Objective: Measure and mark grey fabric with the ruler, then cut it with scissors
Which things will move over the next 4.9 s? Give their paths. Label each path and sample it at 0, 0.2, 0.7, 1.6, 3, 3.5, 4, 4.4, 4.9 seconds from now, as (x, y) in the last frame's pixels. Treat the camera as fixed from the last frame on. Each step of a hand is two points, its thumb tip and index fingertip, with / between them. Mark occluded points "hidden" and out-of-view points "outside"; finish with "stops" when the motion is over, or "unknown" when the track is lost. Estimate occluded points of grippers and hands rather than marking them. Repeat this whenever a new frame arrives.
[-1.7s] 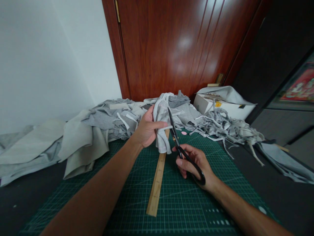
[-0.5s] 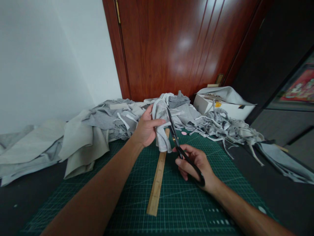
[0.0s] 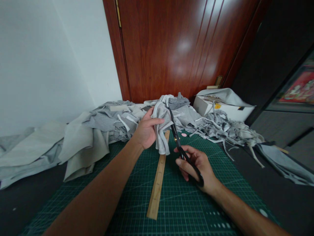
light grey fabric piece: (162, 127) (162, 129) (159, 127) (160, 125) (160, 128) (159, 129) (160, 129) (157, 131) (156, 130)
left hand: (167, 121)/(164, 108) (168, 117)/(166, 116) (167, 120)/(165, 112) (170, 125)/(165, 110) (160, 107)/(160, 112) (166, 119)/(162, 114) (164, 114)/(161, 112) (167, 124)/(161, 113) (165, 125)/(161, 111)

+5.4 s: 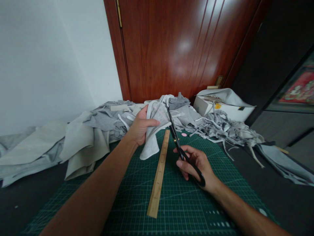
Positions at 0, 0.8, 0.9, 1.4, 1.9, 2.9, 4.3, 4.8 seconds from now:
left hand: (162, 124)/(159, 107) (160, 125)/(159, 102) (160, 127)/(161, 102) (160, 130)/(163, 103) (159, 130)/(163, 104) (158, 130)/(163, 104) (161, 128)/(162, 101) (162, 129)/(163, 102)
right hand: (174, 164)/(175, 155) (173, 167)/(173, 155) (173, 168)/(173, 156) (173, 169)/(173, 156) (173, 169)/(173, 157) (171, 169)/(172, 157) stops

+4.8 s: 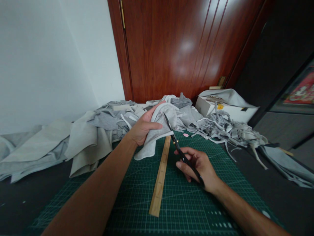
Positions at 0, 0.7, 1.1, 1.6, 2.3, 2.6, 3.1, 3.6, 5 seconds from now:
left hand: (165, 129)/(165, 102) (165, 129)/(166, 102) (163, 126)/(166, 106) (161, 113)/(160, 112) (167, 124)/(166, 121) (166, 124)/(164, 121) (161, 110)/(162, 113) (160, 110)/(162, 113) (165, 128)/(168, 119)

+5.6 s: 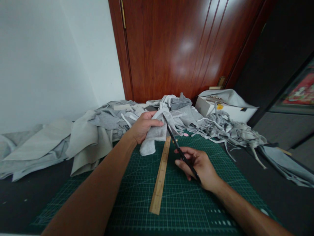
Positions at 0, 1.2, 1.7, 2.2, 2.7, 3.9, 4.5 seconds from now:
left hand: (166, 125)/(165, 118) (159, 121)/(157, 113) (161, 116)/(160, 116) (161, 111)/(158, 119) (158, 119)/(155, 119) (154, 112)/(153, 111) (156, 119)/(157, 109)
right hand: (172, 163)/(173, 155) (171, 163)/(173, 155) (171, 163)/(173, 154) (171, 163)/(173, 155) (170, 165)/(172, 157) (170, 170)/(171, 162) (170, 171)/(171, 163)

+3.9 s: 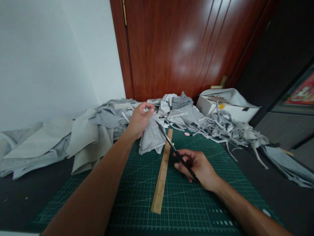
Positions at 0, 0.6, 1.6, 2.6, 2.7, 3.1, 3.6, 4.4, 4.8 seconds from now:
light grey fabric piece: (153, 136) (155, 134) (161, 132) (162, 134) stops
left hand: (156, 110)/(155, 110) (158, 117)/(159, 107) (158, 109)/(161, 100) (163, 110)/(166, 103) (163, 109)/(166, 103) (164, 110)/(168, 103) (165, 110)/(168, 103) (165, 109)/(169, 103) (166, 112)/(166, 106)
right hand: (172, 169)/(173, 161) (172, 170)/(173, 162) (174, 169)/(175, 156) (174, 166)/(175, 156) (175, 166)/(175, 156) (175, 165)/(175, 155) (175, 165)/(175, 155) (173, 163)/(174, 155) (174, 162)/(174, 154)

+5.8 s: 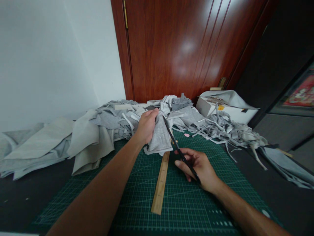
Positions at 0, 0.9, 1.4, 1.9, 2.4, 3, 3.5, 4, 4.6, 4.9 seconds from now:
light grey fabric piece: (159, 136) (160, 136) (160, 136) (162, 136) (163, 136) (165, 137) stops

